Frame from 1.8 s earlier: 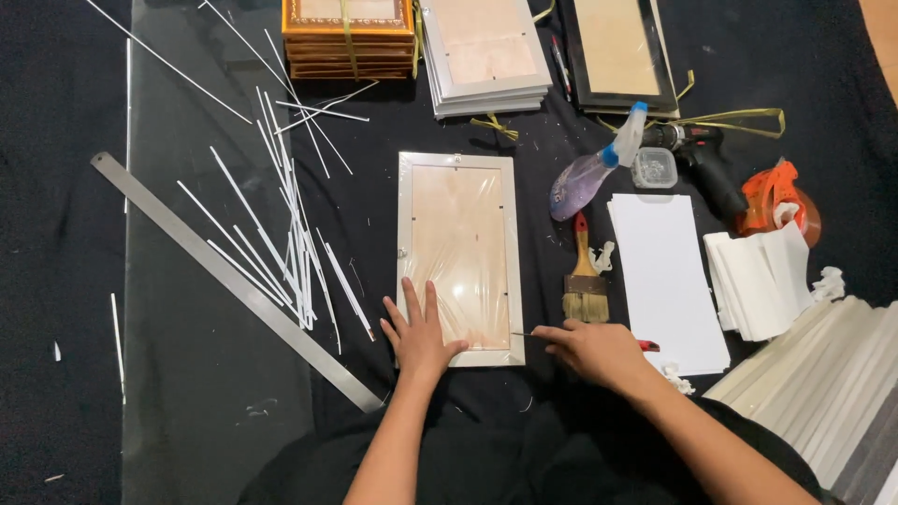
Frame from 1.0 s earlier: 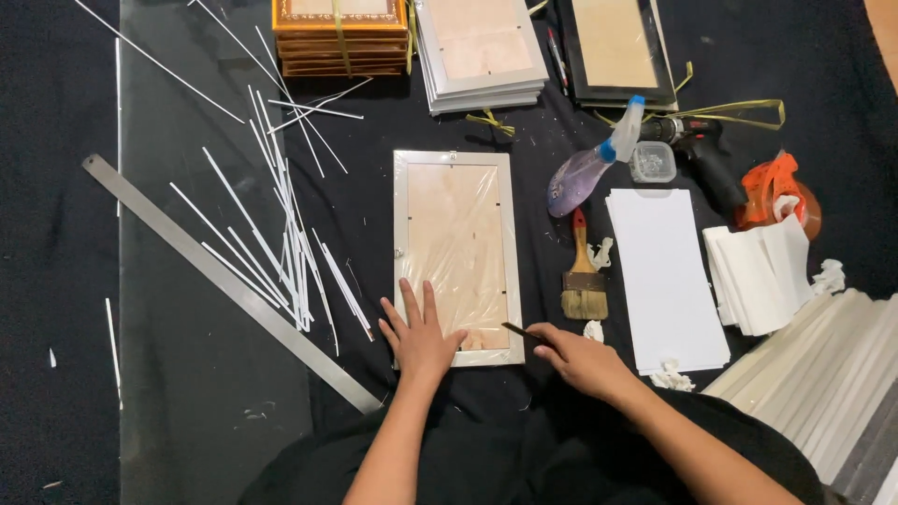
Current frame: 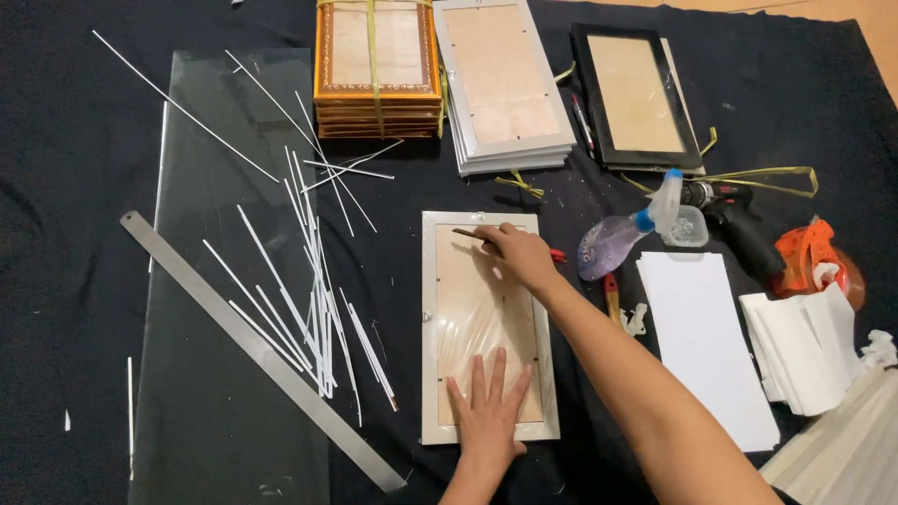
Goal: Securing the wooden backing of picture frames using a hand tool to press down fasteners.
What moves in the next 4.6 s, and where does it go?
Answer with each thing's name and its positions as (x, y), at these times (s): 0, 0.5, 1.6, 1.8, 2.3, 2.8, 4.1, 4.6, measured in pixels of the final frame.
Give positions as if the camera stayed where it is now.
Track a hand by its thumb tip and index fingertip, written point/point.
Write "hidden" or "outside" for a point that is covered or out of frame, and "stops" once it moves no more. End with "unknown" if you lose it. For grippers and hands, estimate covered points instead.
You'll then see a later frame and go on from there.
red utility knife: (511, 244) (466, 282) (446, 288) (446, 284) (448, 309) (447, 307) (449, 285) (452, 325)
left hand: (524, 452)/(528, 368) (523, 448)/(534, 380) (514, 430)/(523, 382) (516, 426)/(522, 380) (516, 410)/(509, 369) (519, 409)/(505, 372) (518, 414)/(523, 373) (517, 387)/(496, 366)
right hand: (484, 244)/(477, 232) (450, 251)/(454, 235) (436, 255)/(445, 233) (436, 252)/(445, 230) (434, 280)/(440, 257) (436, 275)/(444, 254) (435, 254)/(442, 230) (433, 296)/(440, 274)

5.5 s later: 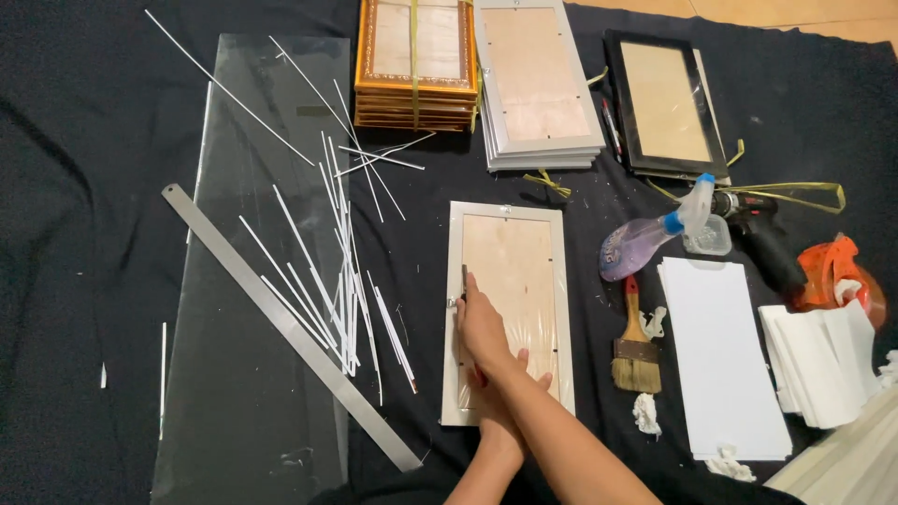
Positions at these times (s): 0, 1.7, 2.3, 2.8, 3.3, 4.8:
red utility knife: (470, 325) (469, 346) (476, 391) (480, 401) (513, 394) (481, 437)
left hand: (550, 386)/(521, 353) (471, 380)/(494, 358) (538, 448)/(549, 417) (594, 463)/(587, 421) (561, 420)/(556, 370) (471, 330)/(437, 328)
right hand: (460, 298)/(468, 272) (457, 316)/(465, 290) (461, 376)/(472, 342) (460, 386)/(469, 353) (489, 357)/(491, 326) (465, 404)/(472, 366)

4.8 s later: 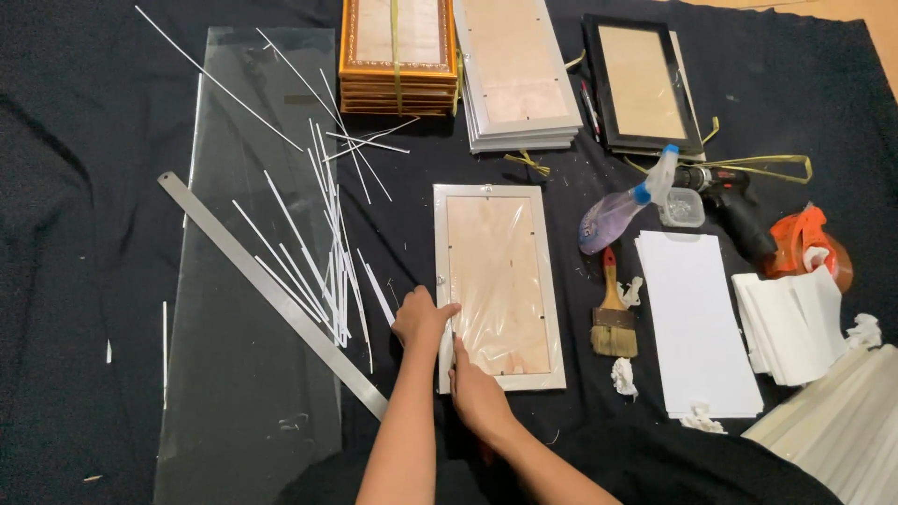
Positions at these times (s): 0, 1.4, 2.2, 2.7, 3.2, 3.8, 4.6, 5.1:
red utility knife: (469, 401) (473, 408) (481, 429) (478, 421) (471, 398) (480, 439) (530, 390) (526, 391)
left hand: (459, 303)/(427, 303) (465, 320)/(427, 296) (465, 320)/(427, 295) (463, 320)/(428, 298) (463, 319)/(427, 298) (464, 319)/(427, 296) (469, 345)/(427, 301) (469, 331)/(428, 305)
right hand: (453, 370)/(459, 336) (454, 381)/(460, 350) (460, 406)/(462, 372) (459, 394)/(463, 362) (454, 376)/(460, 345) (456, 410)/(463, 378) (494, 395)/(484, 374) (496, 391)/(484, 372)

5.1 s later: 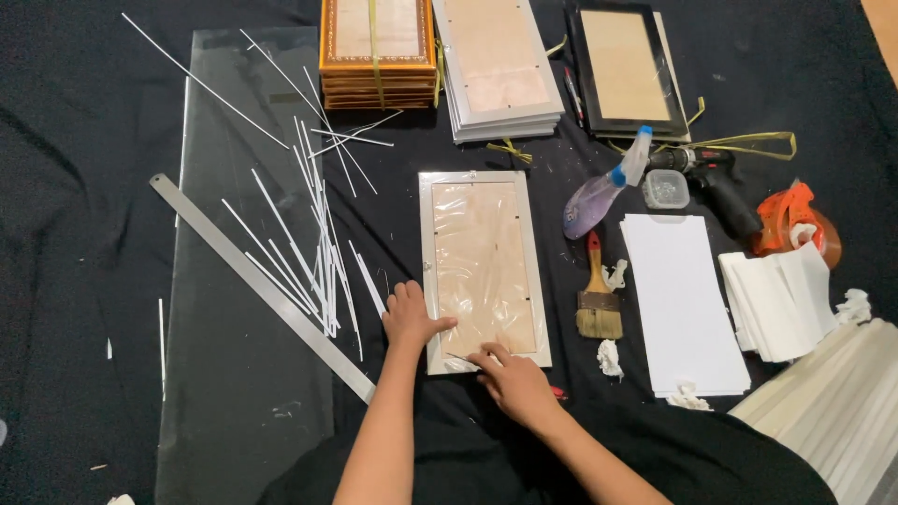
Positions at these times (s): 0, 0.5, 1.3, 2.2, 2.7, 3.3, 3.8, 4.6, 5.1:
red utility knife: (509, 376) (576, 337) (574, 321) (578, 337) (578, 337) (578, 337) (578, 337) (588, 317) (559, 330)
clear plastic film piece: (481, 269) (481, 269) (477, 243) (481, 120) (482, 140) stops
left hand: (456, 321)/(416, 296) (445, 310)/(412, 299) (459, 303)/(463, 295) (457, 302)/(449, 288) (458, 310)/(446, 288) (449, 330)/(428, 274) (445, 331)/(426, 274) (449, 321)/(421, 268) (449, 320)/(421, 272)
right hand: (481, 377)/(470, 360) (556, 339)/(547, 320) (564, 318)/(574, 294) (512, 72)/(518, 73) (485, 98)/(500, 57) (501, 211)/(499, 191) (510, 160)/(520, 158) (579, 309)/(569, 305) (547, 300)/(546, 328)

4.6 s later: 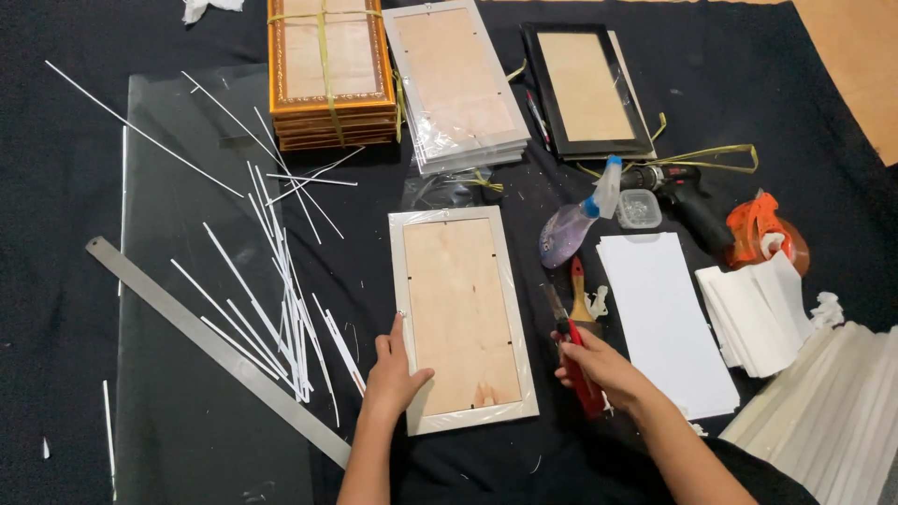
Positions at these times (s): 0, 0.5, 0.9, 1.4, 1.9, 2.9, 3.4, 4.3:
red utility knife: (575, 355) (547, 374) (523, 383) (518, 384) (510, 383) (506, 393) (510, 415) (505, 415)
left hand: (431, 371)/(396, 316) (430, 369)/(397, 319) (430, 376)/(397, 321) (462, 399)/(423, 326) (463, 404)/(424, 330) (446, 414)/(400, 336) (444, 413)/(391, 345) (460, 435)/(414, 369)
right hand: (564, 346)/(554, 340) (531, 341)/(533, 371) (507, 391)/(516, 386) (490, 390)/(498, 384) (486, 393)/(494, 383) (509, 403)/(490, 386) (512, 423)/(485, 412) (512, 429)/(487, 407)

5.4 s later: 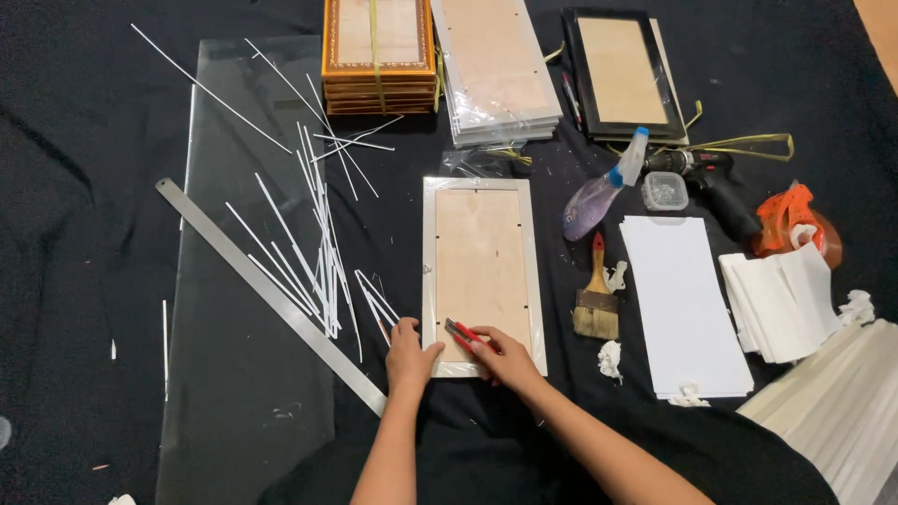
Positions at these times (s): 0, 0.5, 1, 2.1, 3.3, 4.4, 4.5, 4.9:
red utility knife: (477, 341) (468, 337) (468, 337) (438, 339) (495, 350) (532, 335) (537, 333) (546, 335)
left hand: (442, 346)/(417, 324) (441, 348)/(420, 312) (441, 348)/(419, 312) (426, 306)/(431, 333) (449, 352)/(425, 310) (502, 380)/(503, 329) stops
right hand: (471, 344)/(471, 334) (471, 336)/(466, 327) (465, 338)/(463, 328) (398, 359)/(430, 322) (500, 352)/(492, 339) (525, 344)/(538, 327) (534, 342)/(538, 328) (547, 341)/(554, 335)

